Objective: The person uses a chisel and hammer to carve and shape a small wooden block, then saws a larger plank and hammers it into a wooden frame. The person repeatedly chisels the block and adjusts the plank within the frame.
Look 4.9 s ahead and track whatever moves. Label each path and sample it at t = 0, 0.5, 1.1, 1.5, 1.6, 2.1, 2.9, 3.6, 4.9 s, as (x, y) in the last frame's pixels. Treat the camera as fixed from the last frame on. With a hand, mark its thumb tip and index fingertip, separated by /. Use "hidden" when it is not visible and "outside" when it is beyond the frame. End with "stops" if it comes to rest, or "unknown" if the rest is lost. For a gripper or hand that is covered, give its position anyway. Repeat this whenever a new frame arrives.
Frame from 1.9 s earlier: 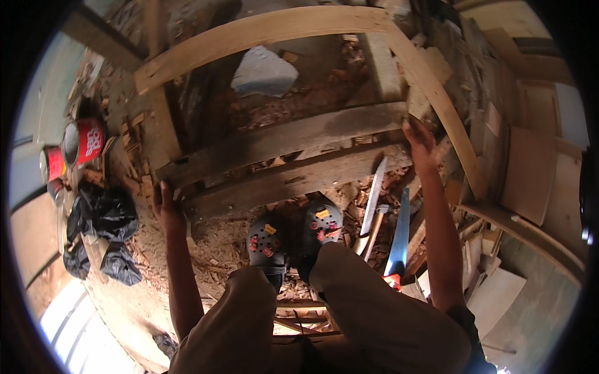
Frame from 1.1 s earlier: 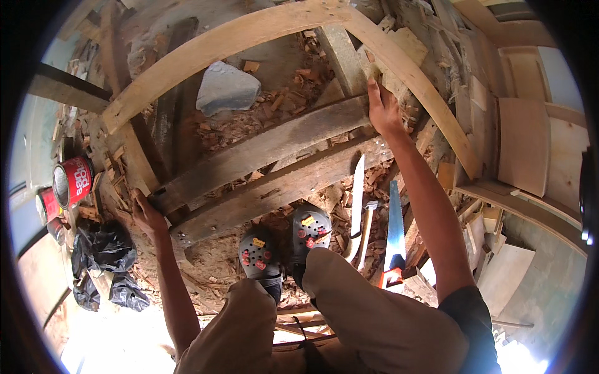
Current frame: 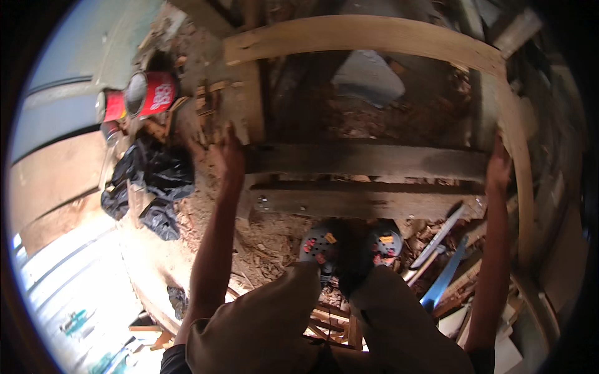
dark weathered wooden plank: (367, 160) (385, 156) (386, 164) (371, 165) (370, 162) (370, 142) (369, 145) (370, 146) (401, 146)
left hand: (229, 134)/(224, 143) (224, 125)/(228, 144) (221, 135)/(227, 142) (224, 136)/(210, 129) (230, 133)/(229, 136) (246, 118)/(246, 131) (235, 112)/(244, 121) (226, 111)/(242, 129) (283, 117)/(267, 100)
right hand: (502, 135)/(499, 128) (506, 130)/(496, 140) (501, 135)/(492, 136) (496, 156)/(498, 136) (499, 151)/(502, 135) (505, 121)/(508, 121) (502, 125)/(510, 119) (500, 126)/(505, 121) (525, 154)/(500, 142)

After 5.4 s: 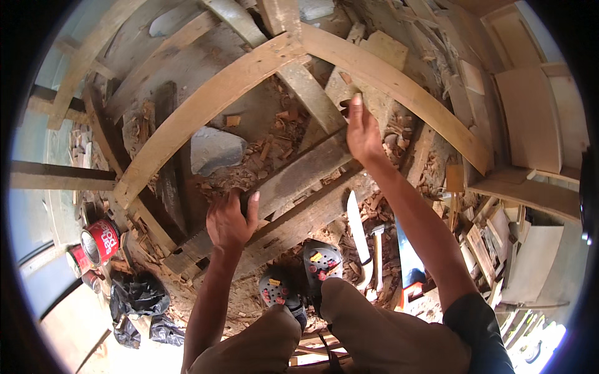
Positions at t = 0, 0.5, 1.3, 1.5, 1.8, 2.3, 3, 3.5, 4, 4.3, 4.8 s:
dark weathered wooden plank: (273, 190) (273, 195) (254, 201) (255, 198) (259, 213) (269, 227) (273, 226) (272, 226) (70, 239) (73, 318) (163, 295)
long-bladed machete: (359, 238) (359, 238) (359, 238) (359, 238) (359, 238) (359, 238) (359, 238) (359, 238) (356, 227) (352, 225) (352, 239)
left hand: (255, 194)/(238, 196) (257, 194)/(240, 197) (269, 187)/(240, 170) (271, 187)/(247, 175) (275, 200)/(246, 185) (294, 232)/(271, 218) (293, 243)/(274, 225) (275, 245)/(246, 212) (169, 310)/(118, 269) (131, 337)/(47, 246) (229, 261)/(142, 226)
right hand: (360, 94)/(350, 95) (336, 83)/(341, 82) (347, 109)/(360, 88) (346, 110)/(360, 88) (364, 119)/(367, 110) (386, 140)/(386, 126) (394, 145)/(389, 129) (403, 122)/(403, 98) (361, 248)/(375, 233) (350, 250)/(363, 235) (337, 267)/(347, 252)

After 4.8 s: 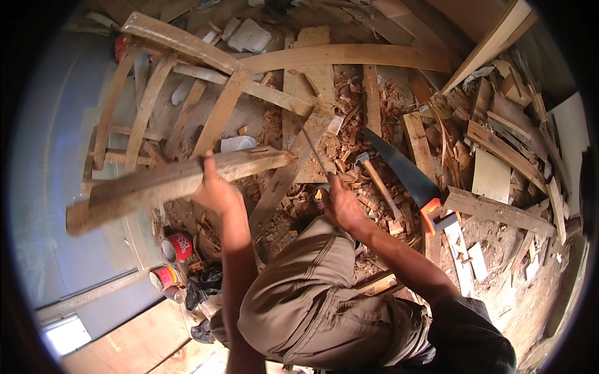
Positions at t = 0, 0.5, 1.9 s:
dark weathered wooden plank: (187, 180) (189, 199) (195, 203)
long-bladed machete: (319, 161) (299, 161) (300, 160)
left hand: (206, 151)/(182, 157) (227, 166)/(205, 165) (233, 174)/(203, 175)
right hand: (326, 191)/(331, 177) (310, 185)/(312, 168) (310, 184)/(315, 172)

